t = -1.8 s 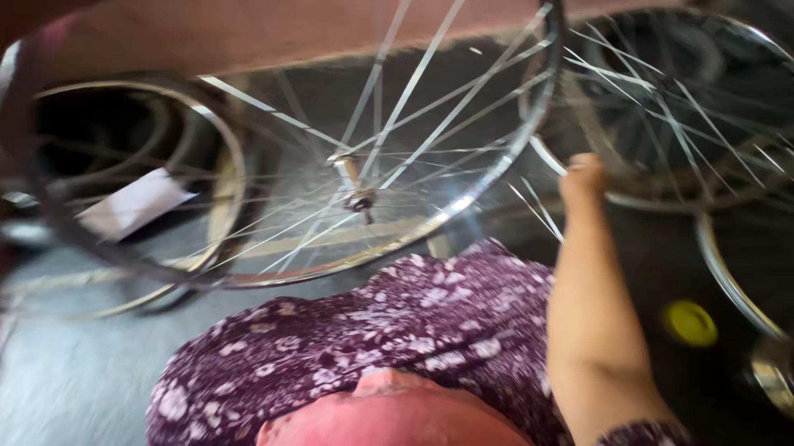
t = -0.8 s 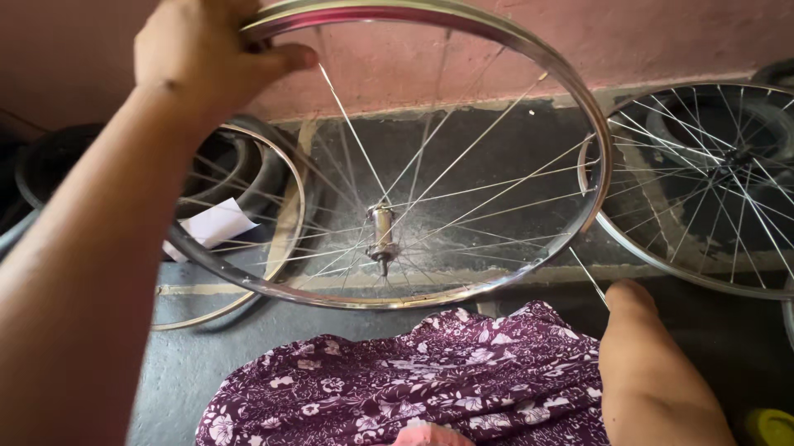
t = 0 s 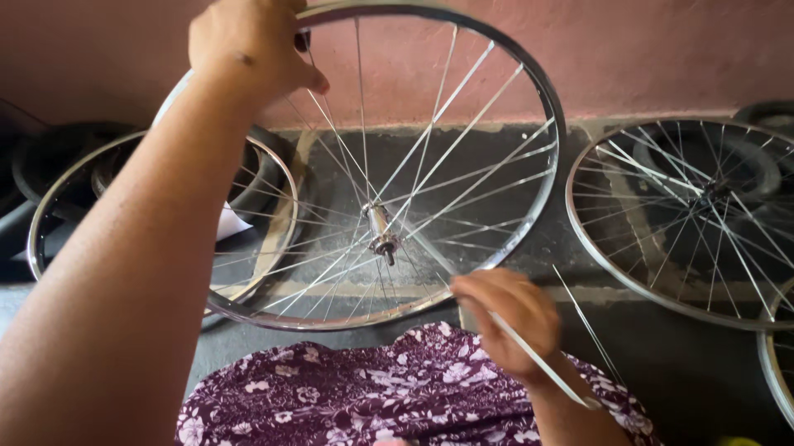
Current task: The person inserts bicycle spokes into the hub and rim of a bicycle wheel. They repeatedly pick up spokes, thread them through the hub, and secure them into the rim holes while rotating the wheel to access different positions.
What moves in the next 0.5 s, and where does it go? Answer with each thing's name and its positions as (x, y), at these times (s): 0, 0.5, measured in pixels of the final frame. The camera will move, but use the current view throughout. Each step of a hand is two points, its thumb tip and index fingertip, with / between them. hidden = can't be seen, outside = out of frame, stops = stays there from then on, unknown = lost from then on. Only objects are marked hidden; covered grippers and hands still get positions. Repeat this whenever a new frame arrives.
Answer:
thin metal spoke: (502, 322) (463, 286)
right hand: (460, 294)/(467, 275) (443, 277)/(439, 263)

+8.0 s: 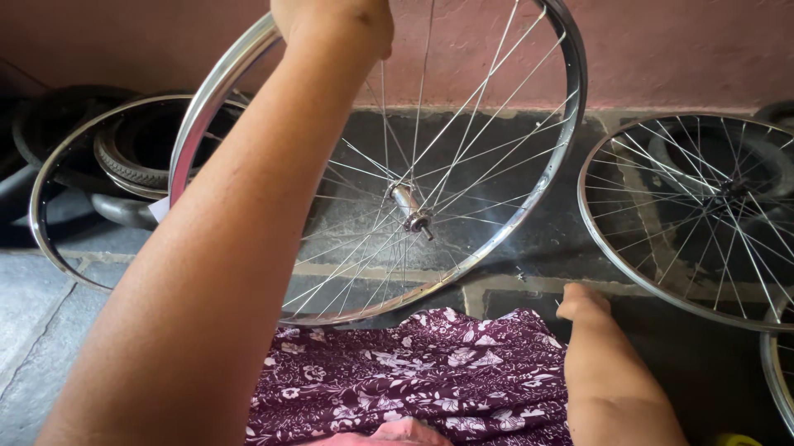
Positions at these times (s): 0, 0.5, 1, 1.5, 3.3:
thin metal spoke: hidden (595, 309) (745, 251) hidden (458, 247)
right hand: (562, 312)/(567, 293) (578, 282)/(577, 283) (764, 238)/(775, 229) (513, 445)/(505, 366) (466, 255)/(463, 244)

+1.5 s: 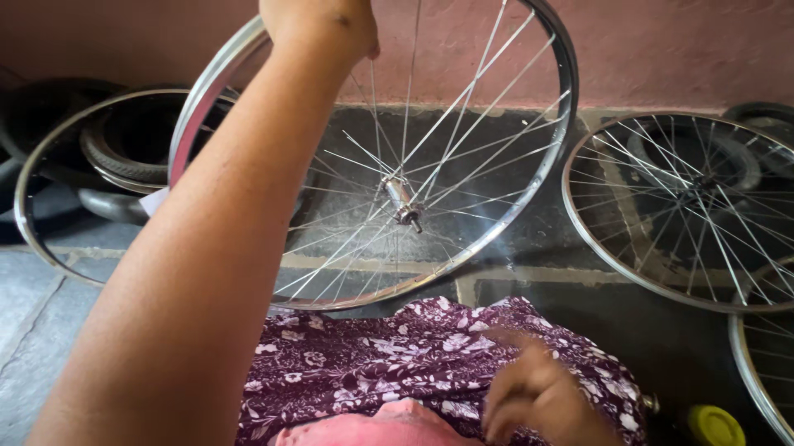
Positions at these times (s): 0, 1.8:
right hand: (502, 417)/(493, 347) (457, 243)/(453, 232)

